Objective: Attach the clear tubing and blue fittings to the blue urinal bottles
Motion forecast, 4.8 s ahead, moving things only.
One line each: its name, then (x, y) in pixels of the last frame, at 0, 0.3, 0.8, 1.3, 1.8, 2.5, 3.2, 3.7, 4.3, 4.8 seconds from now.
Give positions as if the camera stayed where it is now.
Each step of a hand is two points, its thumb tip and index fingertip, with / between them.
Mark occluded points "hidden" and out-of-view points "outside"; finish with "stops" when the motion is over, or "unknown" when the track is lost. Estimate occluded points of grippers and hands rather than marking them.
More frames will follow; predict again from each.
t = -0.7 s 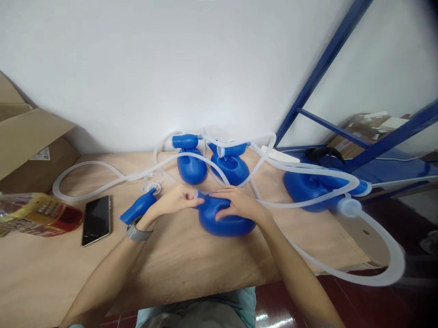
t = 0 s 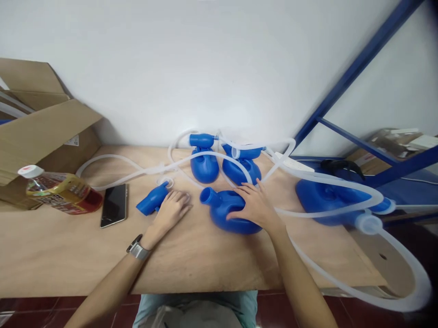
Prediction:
blue funnel fitting with handle: (153, 200) (155, 196) (178, 222) (236, 216) (234, 229) (238, 236) (170, 207) (148, 197) stops
white plastic ring: (187, 198) (183, 198) (183, 198) (183, 198) (183, 198) (183, 198) (183, 198) (183, 198) (197, 188) (212, 195)
white plastic ring: (168, 183) (168, 183) (168, 183) (168, 180) (207, 214) (214, 223) hidden hidden (132, 211) (132, 211)
left hand: (190, 203)/(190, 202) (162, 202)/(153, 186) (172, 225)/(176, 193) (171, 183)/(171, 184) (207, 219)/(208, 194) (215, 226)/(222, 211) unknown
right hand: (225, 217)/(230, 191) (230, 190)/(227, 185) (177, 251)/(177, 203) (238, 231)/(240, 204) (230, 249)/(233, 211) (231, 255)/(229, 216) (224, 231)/(217, 216) (242, 210)/(239, 195) (239, 212)/(242, 197) (241, 208)/(243, 198)

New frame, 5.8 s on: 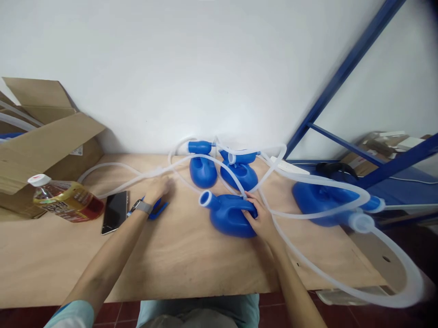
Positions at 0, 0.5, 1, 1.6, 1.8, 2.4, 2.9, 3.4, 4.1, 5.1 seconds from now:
blue funnel fitting with handle: (152, 208) (152, 208) (153, 202) (225, 169) (221, 160) (207, 164) (218, 174) (212, 172) (218, 177) (218, 186)
translucent cap with strap: (152, 187) (138, 187) (151, 179) (177, 163) (177, 168) (192, 179) (203, 187) (193, 180) (199, 180) hidden
left hand: (169, 182)/(169, 186) (147, 191)/(150, 185) (161, 204)/(152, 194) (175, 152)/(185, 157) (171, 139)/(174, 153) (187, 164)/(203, 153) (217, 187)/(215, 149) (199, 161)/(197, 151) (206, 173)/(214, 160) (232, 217)/(220, 155)
right hand: (243, 207)/(243, 201) (244, 207)/(243, 201) (242, 210)/(244, 197) (229, 184)/(249, 144) (224, 177)/(258, 130) (217, 173)/(212, 162) (223, 168)/(215, 162) (211, 184)/(211, 169) (219, 168)/(216, 170) (217, 170)/(217, 179)

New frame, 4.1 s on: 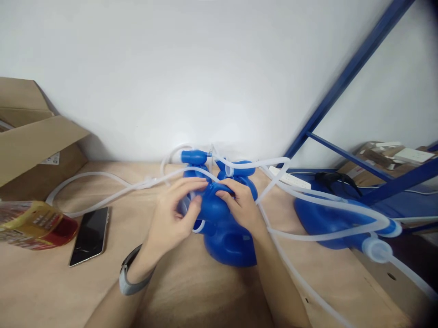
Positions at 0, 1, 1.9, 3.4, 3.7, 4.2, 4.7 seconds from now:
blue funnel fitting with handle: (214, 204) (213, 213) (209, 203) (209, 211) (189, 205) (154, 209) (157, 206)
translucent cap with strap: (192, 200) hidden hidden hidden hidden hidden (144, 201)
left hand: (200, 196)/(209, 180) (233, 262)/(218, 184) (202, 191)/(212, 182) (207, 198)/(218, 195) (189, 191)/(191, 187) (154, 192)/(155, 194) (140, 183)/(138, 183)
right hand: (215, 187)/(211, 188) (213, 192)/(213, 201) (218, 186)/(212, 174) (215, 194)/(214, 184) (209, 199)/(205, 184) (221, 236)/(216, 217) (226, 232)/(229, 211)

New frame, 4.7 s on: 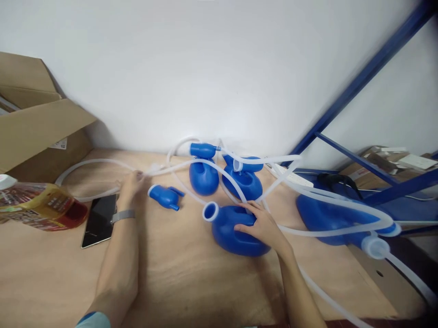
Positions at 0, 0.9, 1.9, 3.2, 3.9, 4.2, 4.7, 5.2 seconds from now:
blue funnel fitting with handle: (165, 197) (165, 197) (165, 197) (165, 197) (168, 196) (169, 194) (174, 186) (231, 180)
translucent cap with strap: (152, 191) (152, 191) (152, 191) (152, 191) (157, 179) (160, 170) (170, 146) (201, 173)
clear tubing with end cap: (94, 160) (142, 172) (143, 173) (133, 170) (122, 169) (137, 173) (181, 150) (179, 149)
left hand: (148, 173)/(146, 173) (220, 210)/(220, 192) (214, 209)/(218, 196) (223, 204)/(216, 210) (179, 188)/(171, 188) unknown
right hand: (233, 224)/(236, 204) (233, 223)/(236, 198) (237, 225)/(229, 204) (221, 210)/(222, 200) (236, 198)/(234, 179) (256, 179)/(266, 158) (272, 157)/(267, 177) (331, 162)/(296, 184)

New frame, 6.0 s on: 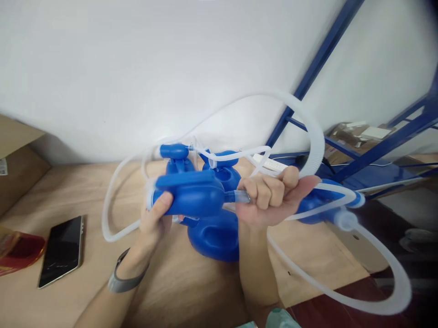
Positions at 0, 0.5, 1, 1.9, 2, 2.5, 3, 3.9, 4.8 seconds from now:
blue funnel fitting with handle: (190, 197) (191, 199) (192, 201) (159, 182) (152, 185) (150, 188) (147, 186) (138, 177) (139, 175)
translucent cap with strap: (151, 197) (149, 202) (148, 207) (107, 197) (98, 197) (90, 199) (90, 201) (73, 189) (77, 188)
clear tubing with end cap: (154, 148) (154, 147) (155, 147) (135, 156) (134, 157) (137, 158) (133, 159) (147, 141) (148, 141)
right hand: (323, 179)/(279, 194) (313, 176)/(268, 188) (294, 171)/(258, 188) (220, 161)/(214, 161) (221, 165)/(218, 162) (200, 184)/(209, 171) (193, 178)/(202, 165) (201, 167)/(194, 176) (197, 168)/(189, 182)

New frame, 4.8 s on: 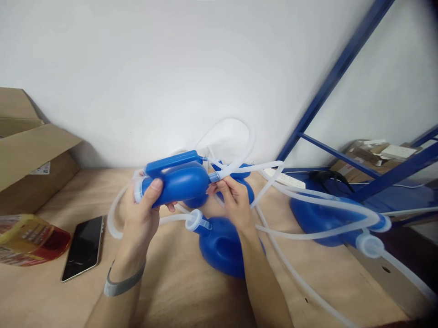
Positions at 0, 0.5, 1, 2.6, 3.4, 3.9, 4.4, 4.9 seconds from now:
blue urinal bottle: (226, 247) (226, 247) (226, 247) (122, 220) (94, 185) (92, 188) stops
blue funnel fitting with handle: (176, 181) (175, 182) hidden (100, 191) (78, 159) stops
translucent cap with strap: (138, 189) (139, 190) hidden (72, 199) (55, 161) stops
clear tubing with end cap: (174, 152) (175, 152) hidden (192, 230) (115, 205) (111, 209) stops
blue urinal bottle: (194, 188) (194, 188) (194, 188) (194, 188) (196, 205) (208, 238) (212, 238) (212, 238)
blue funnel fitting with handle: (189, 160) (189, 160) (189, 160) (189, 160) (193, 174) (206, 200) (209, 199) (214, 195)
translucent cap with strap: (176, 161) (176, 161) (176, 161) (176, 161) (177, 174) (187, 199) (194, 193) hidden
right hand: (217, 178)/(207, 191) (216, 179)/(207, 192) (223, 199)/(214, 182) (179, 267)/(175, 251) (190, 210)/(191, 200) (201, 244)/(201, 228) (205, 213)/(209, 187) (210, 209)/(214, 187)

